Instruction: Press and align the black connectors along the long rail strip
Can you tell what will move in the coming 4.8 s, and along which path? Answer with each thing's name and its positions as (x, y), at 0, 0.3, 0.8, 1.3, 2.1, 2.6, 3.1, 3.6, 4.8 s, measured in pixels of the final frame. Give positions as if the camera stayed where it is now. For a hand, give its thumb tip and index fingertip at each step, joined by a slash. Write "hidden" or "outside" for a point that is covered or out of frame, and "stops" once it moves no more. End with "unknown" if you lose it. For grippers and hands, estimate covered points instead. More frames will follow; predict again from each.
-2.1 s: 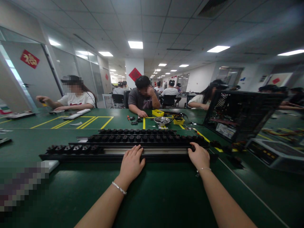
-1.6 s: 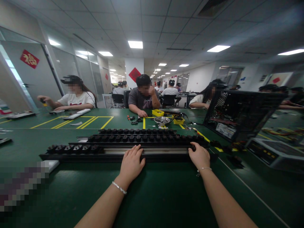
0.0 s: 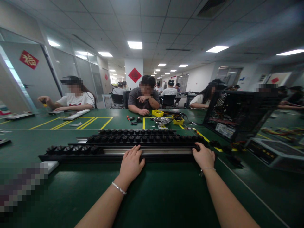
black connector block: (197, 148) (197, 148) (199, 148) (200, 148) (204, 148) (205, 148) (207, 148) (209, 148) (214, 148)
right hand: (195, 148)/(195, 144) (195, 148)/(195, 144) (196, 148)/(197, 144) (197, 148)/(198, 144) (200, 148)/(202, 145) (201, 148)/(204, 145) (202, 148)/(206, 145) (204, 148)/(208, 145) (209, 148)/(214, 145)

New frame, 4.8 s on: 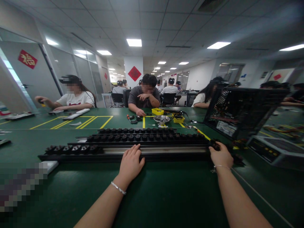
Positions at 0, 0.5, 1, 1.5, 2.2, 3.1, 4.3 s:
black connector block: (216, 146) (218, 147) (219, 147) (221, 147) (230, 153) (235, 155) hidden
left hand: (143, 158)/(142, 155) (143, 158)/(142, 156) (143, 158)/(142, 155) (143, 158)/(142, 156) (143, 158)/(142, 156) (122, 150)/(120, 141) (102, 152)/(100, 143)
right hand: (210, 146)/(216, 143) (212, 146)/(217, 144) (214, 146)/(218, 145) (215, 146)/(218, 145) (223, 152)/(226, 150) (230, 156)/(236, 153) (196, 149)/(193, 145)

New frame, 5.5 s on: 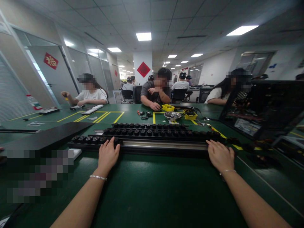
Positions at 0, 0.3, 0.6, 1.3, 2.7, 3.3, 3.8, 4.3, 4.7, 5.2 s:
black connector block: (117, 141) (117, 141) (119, 142) (121, 142) (123, 142) (124, 142) (125, 142) (126, 143) stops
left hand: (118, 144)/(113, 138) (118, 145)/(114, 138) (120, 145)/(116, 138) (122, 146)/(118, 138) (125, 147)/(122, 138) (126, 146)/(121, 138) (126, 147)/(123, 138) (127, 147)/(124, 138) stops
right hand: (210, 146)/(206, 142) (210, 146)/(206, 142) (208, 146)/(206, 142) (209, 146)/(206, 142) (187, 145)/(187, 141) (184, 147)/(182, 142) stops

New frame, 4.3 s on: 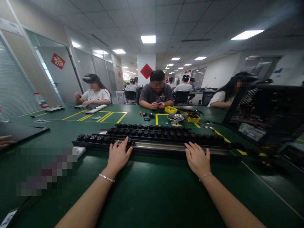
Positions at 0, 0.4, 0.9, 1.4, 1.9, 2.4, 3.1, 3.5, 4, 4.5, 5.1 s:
black connector block: (130, 143) (131, 143) (131, 143) (132, 142) (133, 142) (134, 143) (135, 143) stops
left hand: (131, 148)/(127, 138) (131, 148)/(128, 138) (132, 148)/(128, 138) (133, 148)/(130, 137) (133, 148)/(131, 138) (134, 148)/(131, 138) (135, 149)/(132, 137) (135, 149)/(132, 138) stops

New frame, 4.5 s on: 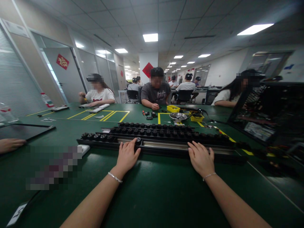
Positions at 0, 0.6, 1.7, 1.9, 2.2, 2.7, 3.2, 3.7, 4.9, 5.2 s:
black connector block: (139, 141) (139, 141) (141, 141) (141, 141) (141, 141) (141, 141) (143, 141) (144, 141) (146, 141) (147, 142)
left hand: (139, 148)/(136, 139) (139, 148)/(136, 139) (141, 150)/(138, 139) (141, 150)/(138, 138) (141, 150)/(139, 139) (142, 150)/(139, 139) (142, 151)/(140, 139) (143, 151)/(141, 139) (145, 154)/(144, 139) (144, 154)/(144, 141)
right hand: (191, 148)/(188, 143) (191, 149)/(188, 143) (191, 148)/(188, 143) (191, 148)/(188, 143) (191, 148)/(188, 143) (191, 148)/(188, 143) (190, 148)/(188, 143) (174, 153)/(171, 146) (154, 153)/(149, 146) (154, 152)/(149, 146)

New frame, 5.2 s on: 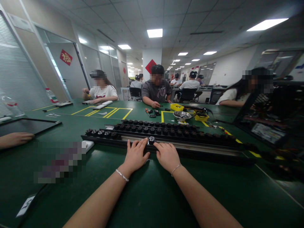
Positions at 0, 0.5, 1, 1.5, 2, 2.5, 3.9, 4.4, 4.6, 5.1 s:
black connector block: (152, 140) (154, 140) (157, 141) (159, 141) (161, 141) (162, 142) (166, 142) (168, 143) stops
right hand: (158, 151)/(153, 145) (160, 151)/(156, 145) (163, 151)/(159, 145) (166, 152)/(161, 145) (168, 152)/(163, 146) (170, 152)/(164, 146) (174, 152)/(169, 147) (175, 153)/(170, 147) stops

